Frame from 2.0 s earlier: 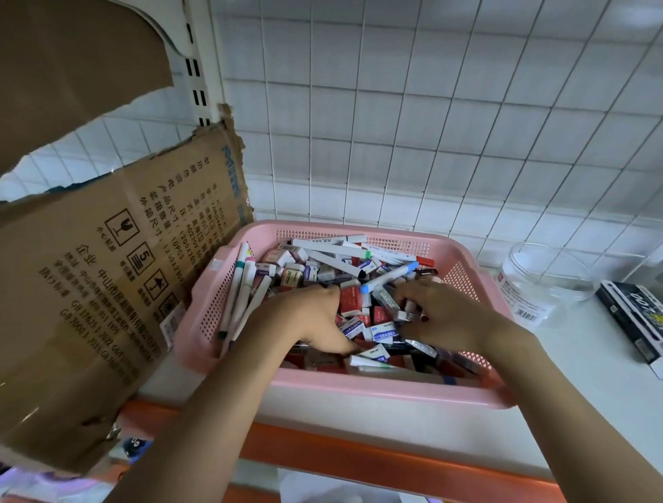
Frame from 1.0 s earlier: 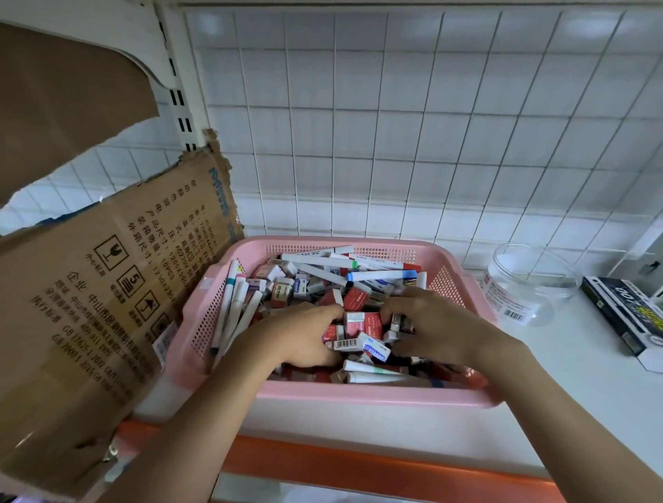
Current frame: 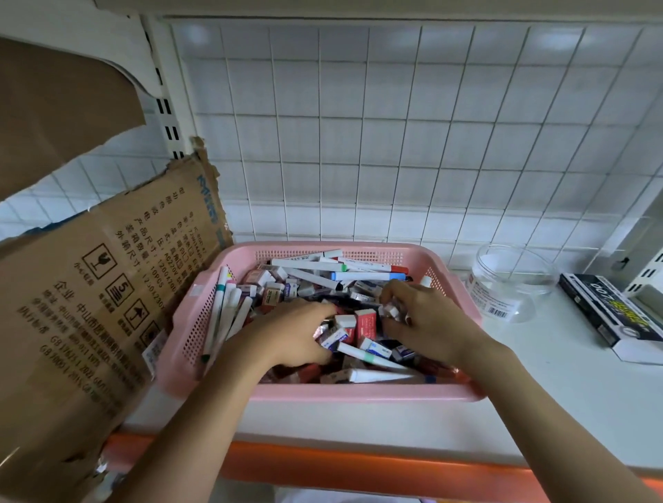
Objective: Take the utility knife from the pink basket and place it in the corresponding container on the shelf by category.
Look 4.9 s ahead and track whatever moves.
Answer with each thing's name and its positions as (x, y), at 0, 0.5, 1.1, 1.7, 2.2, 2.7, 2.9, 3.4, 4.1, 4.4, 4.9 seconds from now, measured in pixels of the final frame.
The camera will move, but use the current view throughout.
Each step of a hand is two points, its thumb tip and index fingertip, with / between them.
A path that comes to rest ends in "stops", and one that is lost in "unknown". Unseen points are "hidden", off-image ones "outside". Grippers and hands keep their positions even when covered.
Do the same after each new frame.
black gel pens with clear barrels: hidden (345, 281) (407, 250) (364, 296) (349, 306) (354, 278) (355, 275) (349, 261) (617, 244) outside outside
bunch of black gel pens: hidden hidden (355, 246) (326, 284) (327, 290) (329, 296) (314, 291) (308, 268) (542, 252) outside outside
long black stationery packet: hidden hidden (385, 297) (347, 326) (350, 345) (331, 311) (318, 294) (316, 258) (555, 234) hidden hidden
white eraser with blue sleeve: hidden hidden hidden hidden (324, 324) (315, 301) (314, 295) (311, 279) (549, 263) outside outside
red-sleeved erasers: hidden hidden hidden hidden hidden hidden hidden hidden (642, 364) outside outside
left hand: (332, 353)/(335, 324) (301, 300)/(306, 259) (351, 268)/(345, 271) (319, 284)/(306, 274) (334, 363)/(325, 302) (316, 322)/(313, 293) (308, 308)/(309, 281) (310, 287)/(302, 288) (548, 273)/(537, 278) outside outside
right hand: (383, 317)/(381, 301) (375, 300)/(375, 288) (435, 281)/(432, 268) (386, 321)/(384, 314) (389, 355)/(374, 288) (367, 337)/(381, 296) (357, 328)/(376, 302) (370, 288)/(379, 273) (603, 292)/(608, 296) outside outside

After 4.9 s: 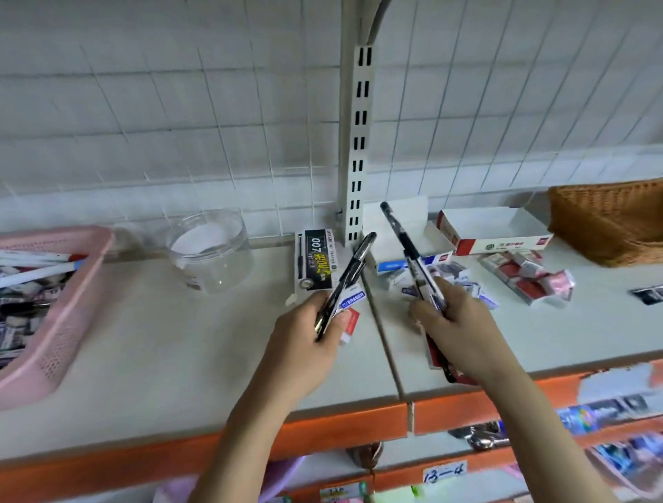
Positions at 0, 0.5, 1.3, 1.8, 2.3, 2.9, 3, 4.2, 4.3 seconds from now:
black gel pens with clear barrels: (414, 259) (554, 243) (500, 208) (507, 191) (495, 222) (426, 255) (429, 253) (422, 238) (432, 238)
bunch of black gel pens: (343, 288) (534, 246) (486, 243) (481, 238) (464, 237) (419, 277) (418, 274) (391, 283) (395, 282)
white marker with brown tip: hidden hidden (558, 206) (553, 194) (519, 218) (475, 249) stops
white eraser with blue sleeve: (351, 298) (541, 254) (493, 249) (486, 245) (473, 241) hidden hidden hidden hidden
red-sleeved erasers: (448, 363) (616, 328) (557, 287) stops
left hand: (346, 309)/(357, 304) (540, 260)/(530, 258) (490, 257)/(490, 260) (483, 252)/(484, 255) (469, 246)/(470, 262) (428, 285)/(414, 276) (424, 280)/(413, 270) (392, 298)/(397, 304) (398, 296)/(399, 305)
right hand: (412, 298)/(425, 306) (578, 271)/(601, 286) (534, 227)/(543, 239) (528, 213)/(526, 219) (524, 250)/(520, 256) (462, 272)/(468, 275) (465, 271)/(475, 277) (450, 257)/(475, 282) (455, 261)/(479, 281)

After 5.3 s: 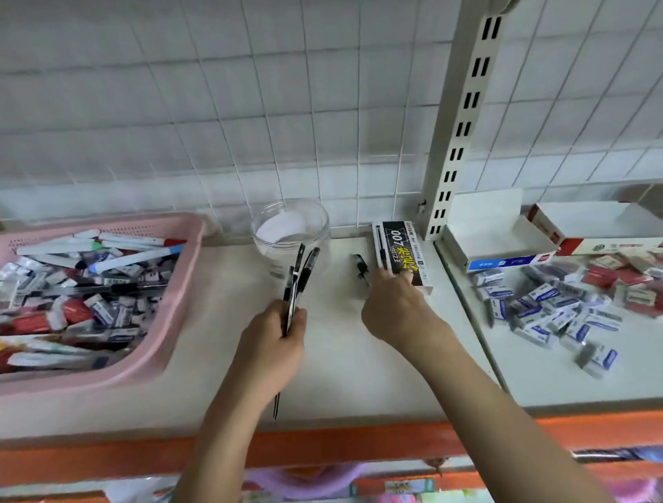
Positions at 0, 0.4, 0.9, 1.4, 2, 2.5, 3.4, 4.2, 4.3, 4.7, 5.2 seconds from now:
black gel pens with clear barrels: (365, 274) (372, 290) stops
bunch of black gel pens: (298, 285) (301, 292) (302, 290) (354, 258) (349, 268) (328, 287) (355, 296) stops
long black stationery packet: (287, 327) (276, 332) (282, 334) (353, 292) (377, 300) (339, 316) (317, 301) (491, 280) (541, 276) outside outside
white marker with brown tip: (456, 301) (400, 319) (431, 305) (463, 290) (459, 292) (455, 292) (414, 303) (574, 265) (588, 261) outside outside
left hand: (301, 305)/(297, 325) (300, 312)/(296, 329) (300, 315)/(306, 315) (357, 267)/(352, 277) (364, 273)/(367, 305) (346, 291)/(326, 290) (335, 277)/(328, 294) (494, 266)/(452, 266) (523, 269)/(504, 269) outside outside
right hand: (377, 293)/(377, 274) (395, 305)/(380, 267) (386, 270)/(381, 261) (468, 298)/(457, 274) (467, 299)/(448, 269) (460, 301)/(444, 269) (411, 308)/(425, 323) (555, 274)/(561, 284) (570, 272)/(570, 278) outside outside

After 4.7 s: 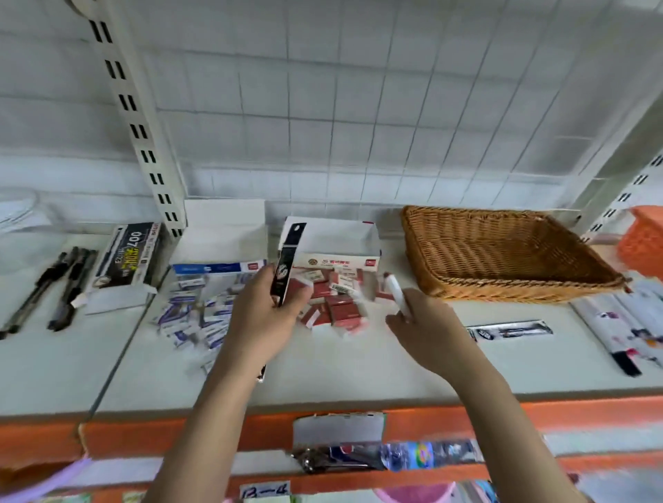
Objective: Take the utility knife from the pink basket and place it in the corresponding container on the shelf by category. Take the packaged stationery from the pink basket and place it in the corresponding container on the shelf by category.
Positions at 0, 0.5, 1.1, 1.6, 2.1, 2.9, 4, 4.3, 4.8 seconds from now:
long black stationery packet: (280, 285) (345, 271) (563, 325) (563, 322) (521, 333) hidden hidden hidden hidden
white marker with brown tip: (398, 296) (467, 321) (638, 312) (627, 306) hidden hidden hidden hidden hidden
left hand: (310, 280)/(306, 273) (363, 272)/(345, 270) (527, 323)/(542, 301) (519, 330)/(508, 308) (286, 368)/(283, 372) outside outside outside outside
right hand: (392, 309)/(403, 312) (466, 331)/(482, 345) (645, 321)/(629, 319) (639, 307)/(631, 294) (394, 345)/(391, 356) outside outside outside outside

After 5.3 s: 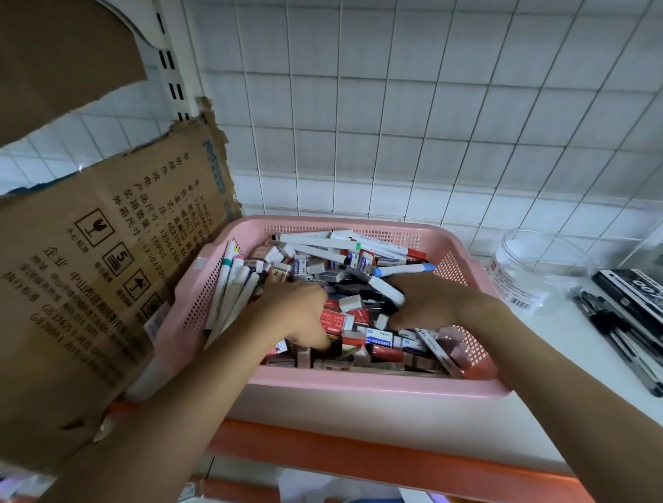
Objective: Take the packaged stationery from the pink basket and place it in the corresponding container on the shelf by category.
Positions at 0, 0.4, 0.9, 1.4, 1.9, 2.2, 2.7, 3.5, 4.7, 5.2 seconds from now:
yellow and pink refill packets: hidden (341, 315) (344, 311) (332, 242) (495, 205) (649, 279) (623, 295) (593, 302) outside outside
bunch of black and clear pens: hidden (367, 279) (373, 263) (387, 224) (579, 206) outside outside (626, 296) outside outside
white markers with blue and green caps: (385, 289) (401, 275) (405, 272) (421, 266) (609, 281) outside outside (653, 365) outside outside
small blue and white eraser: hidden hidden hidden hidden (443, 259) (576, 321) (543, 338) (541, 338) (600, 345) (600, 345)
left hand: (320, 340)/(312, 319) (321, 327)/(316, 304) (319, 332)/(307, 302) (318, 260)/(297, 261) (442, 234)/(436, 244) (579, 303)/(571, 308) (556, 317)/(561, 323) (540, 326)/(529, 329) outside outside
right hand: (387, 324)/(386, 309) (396, 294)/(406, 296) (395, 286)/(412, 290) (400, 256)/(417, 255) (573, 253)/(586, 267) outside outside (611, 327)/(620, 345) outside outside

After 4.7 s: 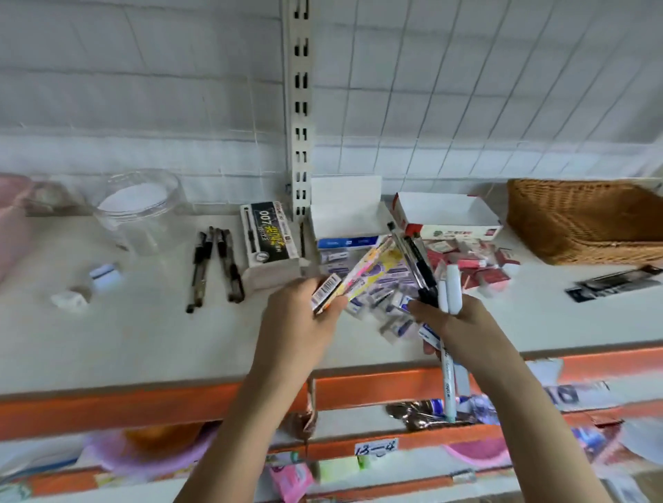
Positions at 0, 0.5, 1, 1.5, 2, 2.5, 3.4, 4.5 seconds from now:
yellow and pink refill packets: (363, 270) (360, 223) (337, 212) (496, 216) (598, 230) outside outside outside
bunch of black and clear pens: (416, 264) (405, 217) (390, 213) (526, 221) (605, 246) outside outside outside
white markers with blue and green caps: (450, 332) (429, 277) (423, 265) (561, 274) (637, 298) outside outside outside
left hand: (344, 295)/(336, 283) (338, 252)/(328, 253) (316, 239)/(314, 239) (464, 235)/(453, 231) (560, 255)/(530, 257) (622, 287)/(629, 266) outside outside
right hand: (408, 301)/(417, 321) (402, 256)/(418, 272) (384, 244)/(389, 258) (520, 246)/(532, 264) (606, 274)/(599, 276) outside outside outside

